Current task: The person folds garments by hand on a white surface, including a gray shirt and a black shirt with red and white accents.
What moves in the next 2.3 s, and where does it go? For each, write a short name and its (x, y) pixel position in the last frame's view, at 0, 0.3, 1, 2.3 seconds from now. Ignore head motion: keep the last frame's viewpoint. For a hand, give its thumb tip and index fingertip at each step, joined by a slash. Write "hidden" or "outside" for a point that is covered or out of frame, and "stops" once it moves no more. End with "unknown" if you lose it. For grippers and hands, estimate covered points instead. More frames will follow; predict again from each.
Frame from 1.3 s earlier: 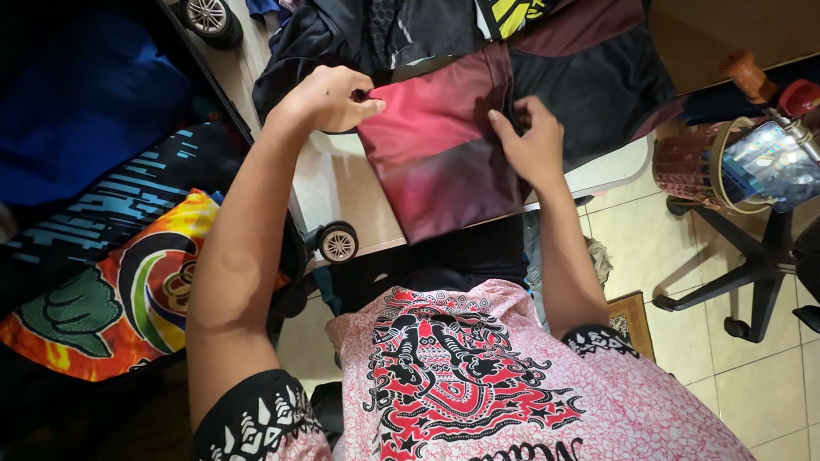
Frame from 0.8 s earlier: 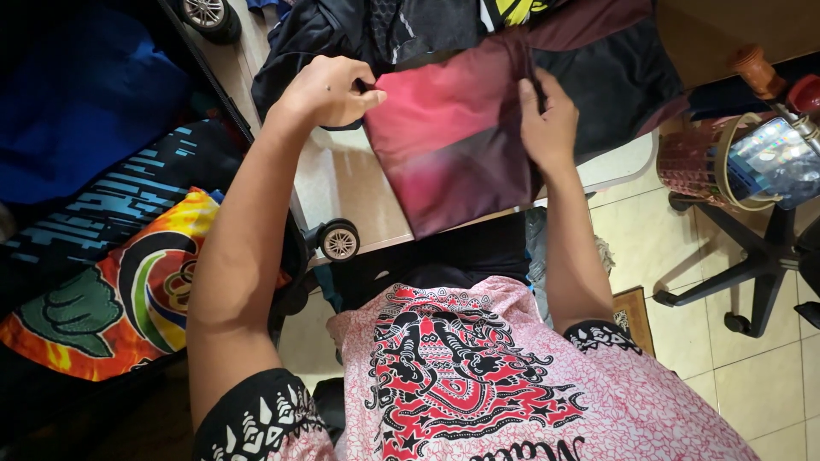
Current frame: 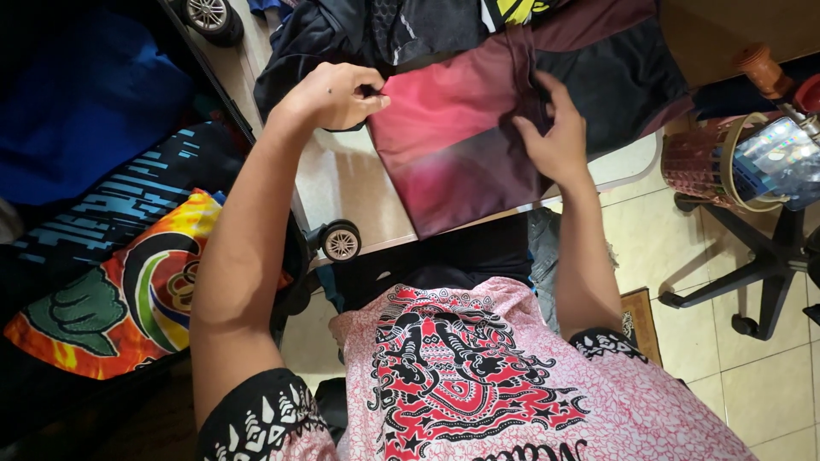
left hand: (385, 103)/(379, 88) (385, 93)/(374, 87) (395, 112)/(374, 101) (411, 103)/(412, 97)
right hand: (518, 118)/(545, 72) (528, 114)/(572, 61) (407, 226)/(434, 209) (419, 217)/(429, 201)

